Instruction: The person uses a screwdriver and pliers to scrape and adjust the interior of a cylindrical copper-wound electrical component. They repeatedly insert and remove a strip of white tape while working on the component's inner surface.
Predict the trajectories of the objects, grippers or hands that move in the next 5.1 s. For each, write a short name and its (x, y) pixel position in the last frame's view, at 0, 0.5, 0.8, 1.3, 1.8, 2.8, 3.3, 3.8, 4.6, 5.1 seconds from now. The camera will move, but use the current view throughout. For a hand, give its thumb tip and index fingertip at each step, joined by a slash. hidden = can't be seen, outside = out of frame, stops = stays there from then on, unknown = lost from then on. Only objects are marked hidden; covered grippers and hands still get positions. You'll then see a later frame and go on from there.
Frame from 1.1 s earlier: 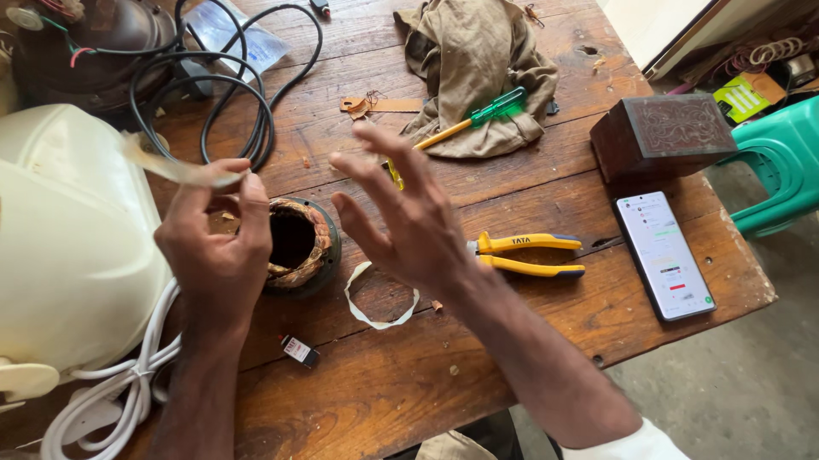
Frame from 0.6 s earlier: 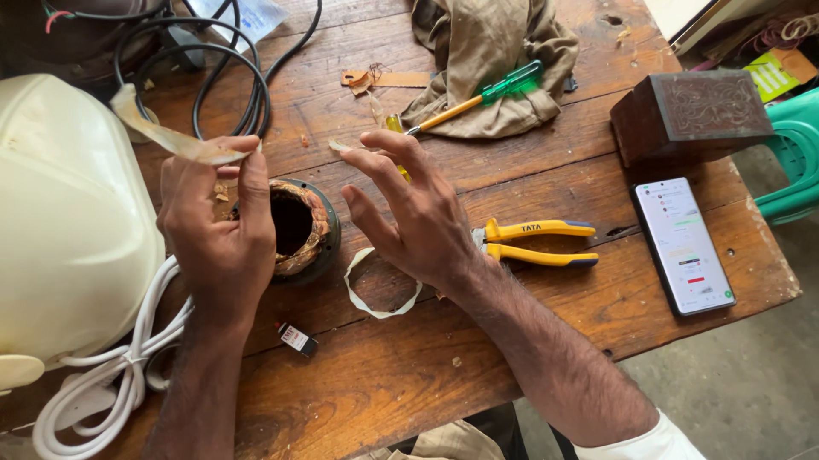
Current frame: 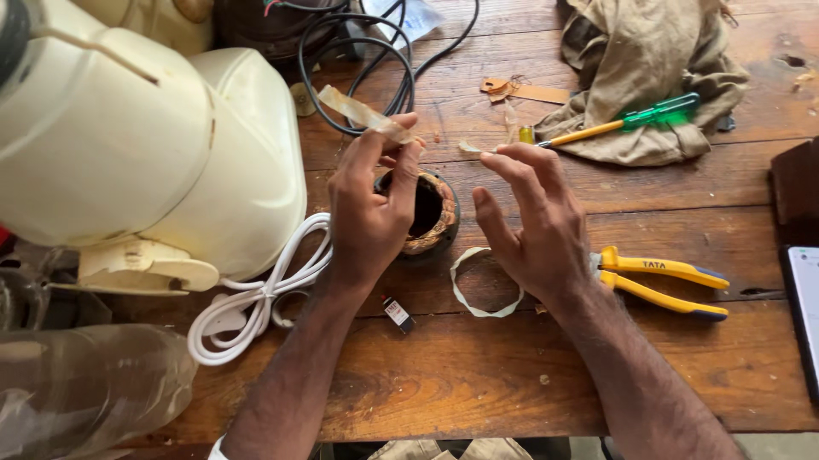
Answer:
long white tape strip: (365, 115) (375, 102) (377, 105) (476, 188) stops
yellow-handled screwdriver: (526, 135) (526, 135) (526, 135) (526, 135) (526, 135) (526, 135) (526, 135) (546, 141) (515, 213) (533, 212)
left hand: (417, 147)/(414, 123) (421, 151)/(418, 122) (422, 151)/(418, 127) (454, 173)/(432, 137) (411, 176)/(418, 159) (431, 178)/(429, 165) stops
right hand: (476, 191)/(488, 154) (474, 192)/(485, 157) (476, 191)/(489, 156) (527, 152)/(543, 126) (541, 152)/(548, 135) (507, 191)/(527, 160) (534, 159)/(544, 108) (514, 157)/(543, 127) (490, 189)/(537, 180) (499, 183)/(522, 177)

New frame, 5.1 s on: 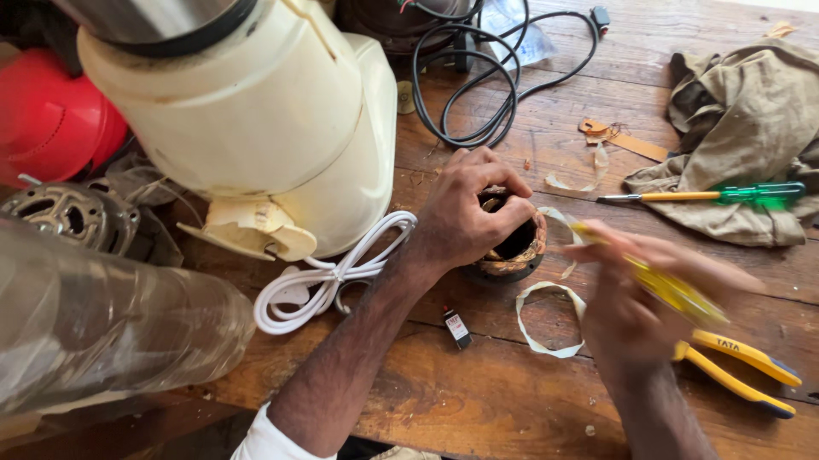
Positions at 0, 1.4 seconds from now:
yellow-handled screwdriver: (653, 279) (583, 174)
khaki cloth rag: (742, 138) outside
left hand: (528, 206)/(522, 199) (691, 211)/(694, 150)
right hand: (608, 237)/(634, 236) outside

